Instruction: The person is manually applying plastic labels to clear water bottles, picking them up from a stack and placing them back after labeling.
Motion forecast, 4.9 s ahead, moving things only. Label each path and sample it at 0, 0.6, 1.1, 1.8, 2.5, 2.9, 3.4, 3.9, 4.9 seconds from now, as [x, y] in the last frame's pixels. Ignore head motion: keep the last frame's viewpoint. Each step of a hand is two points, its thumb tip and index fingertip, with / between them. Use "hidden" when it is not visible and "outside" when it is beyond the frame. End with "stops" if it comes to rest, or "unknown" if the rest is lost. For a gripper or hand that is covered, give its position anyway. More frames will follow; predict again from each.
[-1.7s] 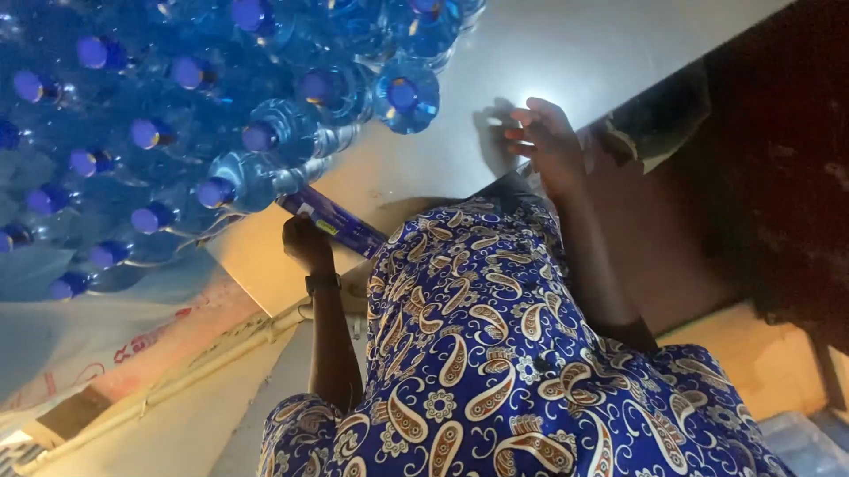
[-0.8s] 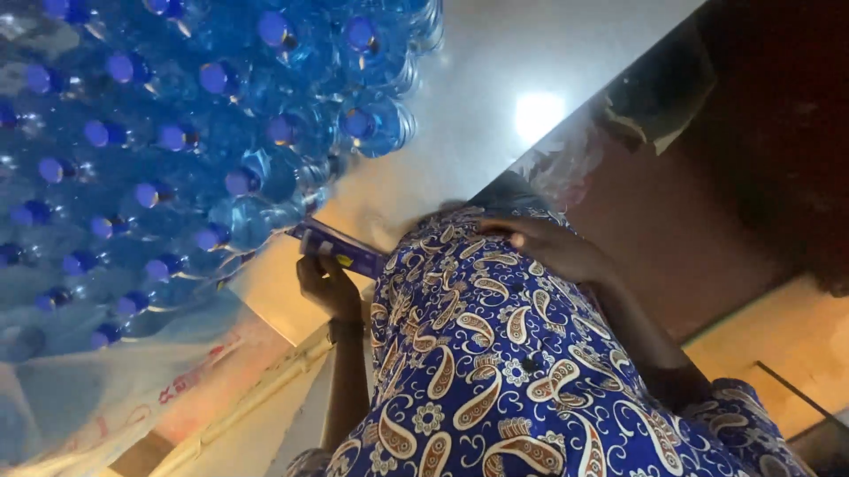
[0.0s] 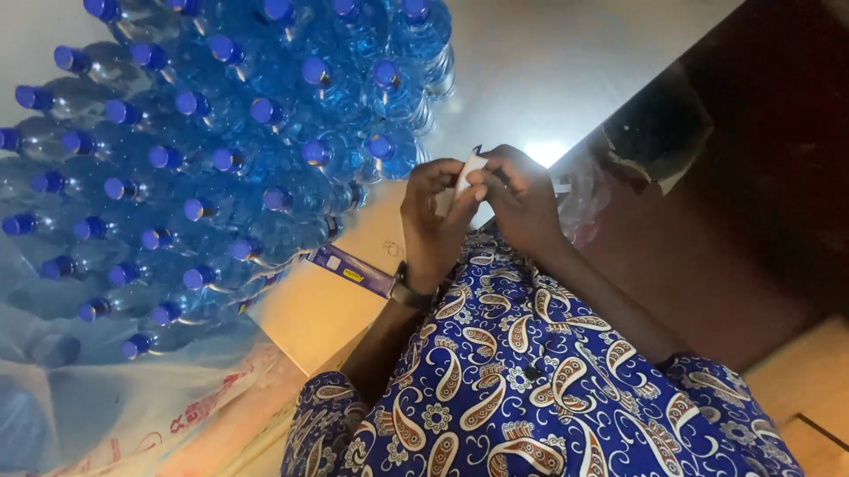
purple bottle label: [471, 176] [609, 147] [606, 175] [539, 83] [599, 16] [635, 54] [667, 41] [753, 139] [561, 90]
white label backing strip: hidden [416, 135] [571, 198] [477, 162] [649, 201] hidden hidden hidden hidden
left hand: [477, 187]/[457, 169] [351, 106]/[350, 115] [602, 162]/[603, 150] [460, 43]/[463, 48] [521, 20]/[517, 10] [616, 141]/[616, 122] [636, 142]/[668, 114] outside [565, 114]/[557, 107]
right hand: [478, 170]/[479, 175] [665, 148]/[675, 151] [615, 169]/[612, 166] [666, 252]/[705, 216] [630, 229]/[620, 250] [578, 200]/[591, 204] [707, 129]/[662, 101] [808, 180]/[806, 187] [620, 84]/[620, 91]

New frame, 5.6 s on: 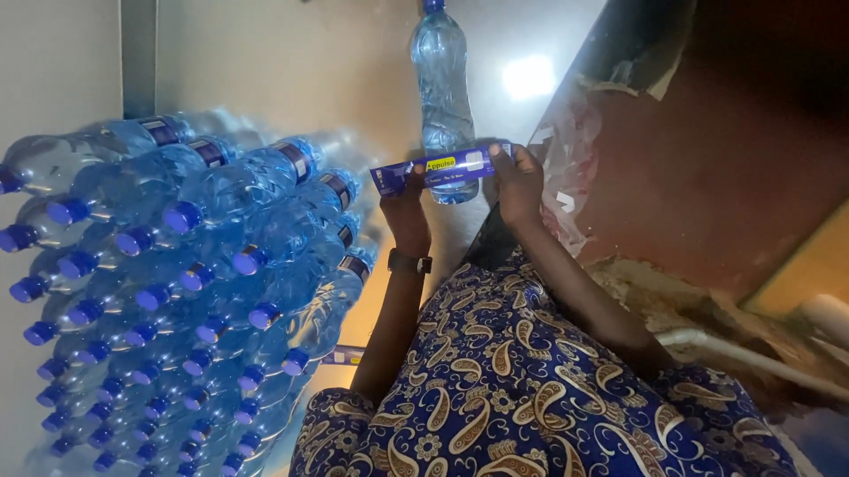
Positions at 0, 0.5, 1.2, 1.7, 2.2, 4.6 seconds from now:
purple bottle label: [442, 167] [436, 165] [420, 173] [426, 186] [457, 234] hidden
clear water bottle with blue cap: [444, 103] [441, 103] [417, 123] [432, 128] [471, 159] hidden
left hand: [424, 164]/[416, 164] [419, 161]/[417, 165] [425, 198]/[411, 173] [407, 180]/[401, 188] [413, 223]/[397, 210] [361, 338]/[361, 334]
right hand: [491, 138]/[490, 154] [472, 147]/[474, 146] [439, 177]/[434, 161] [418, 113]/[428, 103] [504, 132]/[446, 127] unknown

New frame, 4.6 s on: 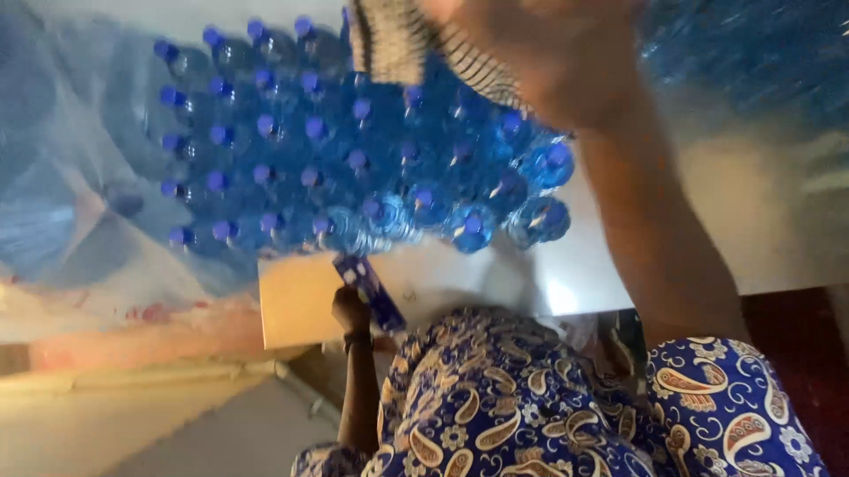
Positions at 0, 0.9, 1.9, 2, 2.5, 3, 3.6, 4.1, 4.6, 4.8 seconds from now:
purple bottle label: [369, 291] [463, 301] outside [754, 445] [671, 364] [689, 353] [610, 349] [622, 345] [659, 269] [652, 261]
white label backing strip: hidden hidden hidden hidden hidden hidden [638, 380] [615, 375] hidden hidden
left hand: [354, 289]/[356, 287] [454, 321]/[449, 297] [574, 355]/[572, 352] [572, 369]/[571, 367] [684, 360]/[684, 350] [695, 354]/[690, 350] [640, 330]/[646, 331] [632, 324]/[634, 326] [625, 252]/[628, 243] [653, 335]/[666, 318]

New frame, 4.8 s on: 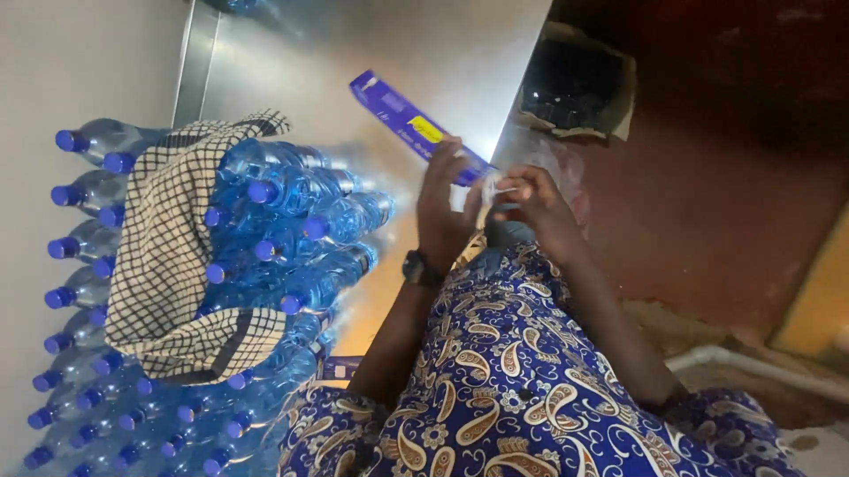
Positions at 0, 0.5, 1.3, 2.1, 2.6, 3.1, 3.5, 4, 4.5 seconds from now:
purple bottle label: [421, 130] [500, 21] [453, 92] [429, 162] [431, 160] [416, 178] [412, 179] [409, 168] [434, 151]
clear water bottle with blue cap: hidden outside [406, 100] [422, 105] [422, 105] [410, 125] [401, 129] [414, 125] [433, 78]
left hand: [484, 173]/[469, 156] [322, 3]/[262, 10] [417, 91]/[393, 104] [415, 165]/[407, 171] [414, 165]/[405, 170] [398, 178]/[404, 182] [412, 186]/[415, 190] [395, 158]/[394, 168] [392, 137]/[376, 139]
right hand: [518, 192]/[516, 171] [570, 58]/[577, 53] [498, 66]/[498, 69] [460, 129]/[468, 122] [456, 124]/[466, 118] [442, 144]/[434, 154] [426, 162]/[422, 151] [397, 101]/[399, 109] [453, 63]/[404, 61]

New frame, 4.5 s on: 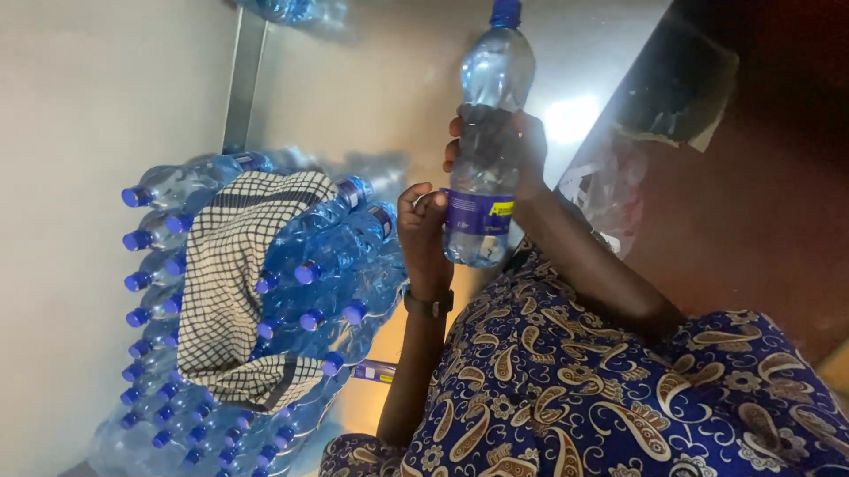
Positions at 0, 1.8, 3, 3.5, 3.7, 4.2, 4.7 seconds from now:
clear water bottle with blue cap: [488, 136] hidden hidden [195, 140] stops
purple bottle label: hidden [412, 361] [392, 329] [455, 294] [711, 170] [533, 304] [472, 230]
white label backing strip: hidden hidden hidden [402, 301] [303, 322] [498, 345] [501, 364]
left hand: [437, 196]/[420, 188] [393, 362]/[401, 367] [412, 339]/[387, 301] [368, 298]/[370, 297] [253, 325]/[255, 314] [521, 329]/[525, 303] [503, 303]/[515, 289]

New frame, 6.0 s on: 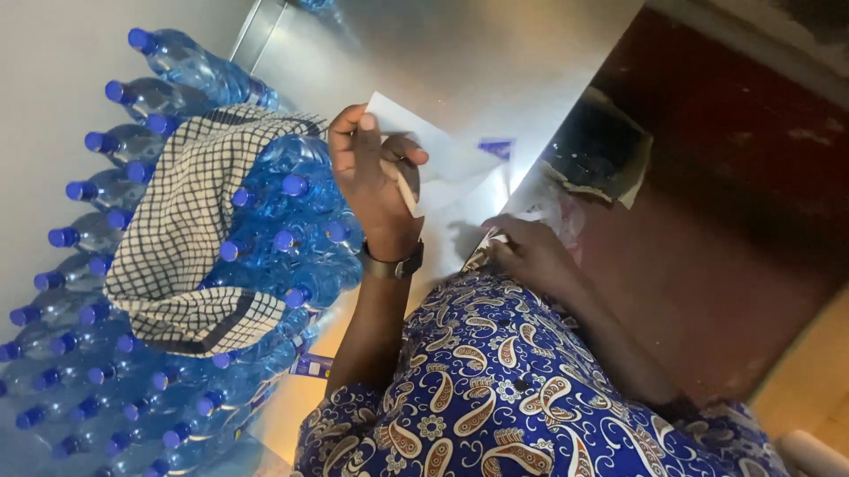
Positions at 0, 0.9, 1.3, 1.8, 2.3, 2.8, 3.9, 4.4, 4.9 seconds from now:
purple bottle label: [438, 143] [434, 66] [471, 103] [585, 69] [508, 124] [474, 136] [449, 168] [438, 193] [439, 194]
clear water bottle with blue cap: hidden hidden hidden outside [329, 16] [449, 120] [448, 117] [432, 145] [435, 149]
left hand: [367, 123]/[369, 112] [444, 135]/[435, 117] [532, 171]/[524, 138] outside [341, 13]/[280, 25] [458, 126]/[441, 118] [437, 166]/[434, 179] [420, 188]/[428, 202] [420, 187]/[415, 199]
right hand: [490, 248]/[483, 224] [531, 243]/[544, 223] [544, 149]/[538, 142] [630, 80]/[637, 78] [587, 100]/[591, 97] [524, 126]/[532, 126] [478, 132]/[487, 148] [460, 159]/[457, 168] [454, 146]/[459, 142]

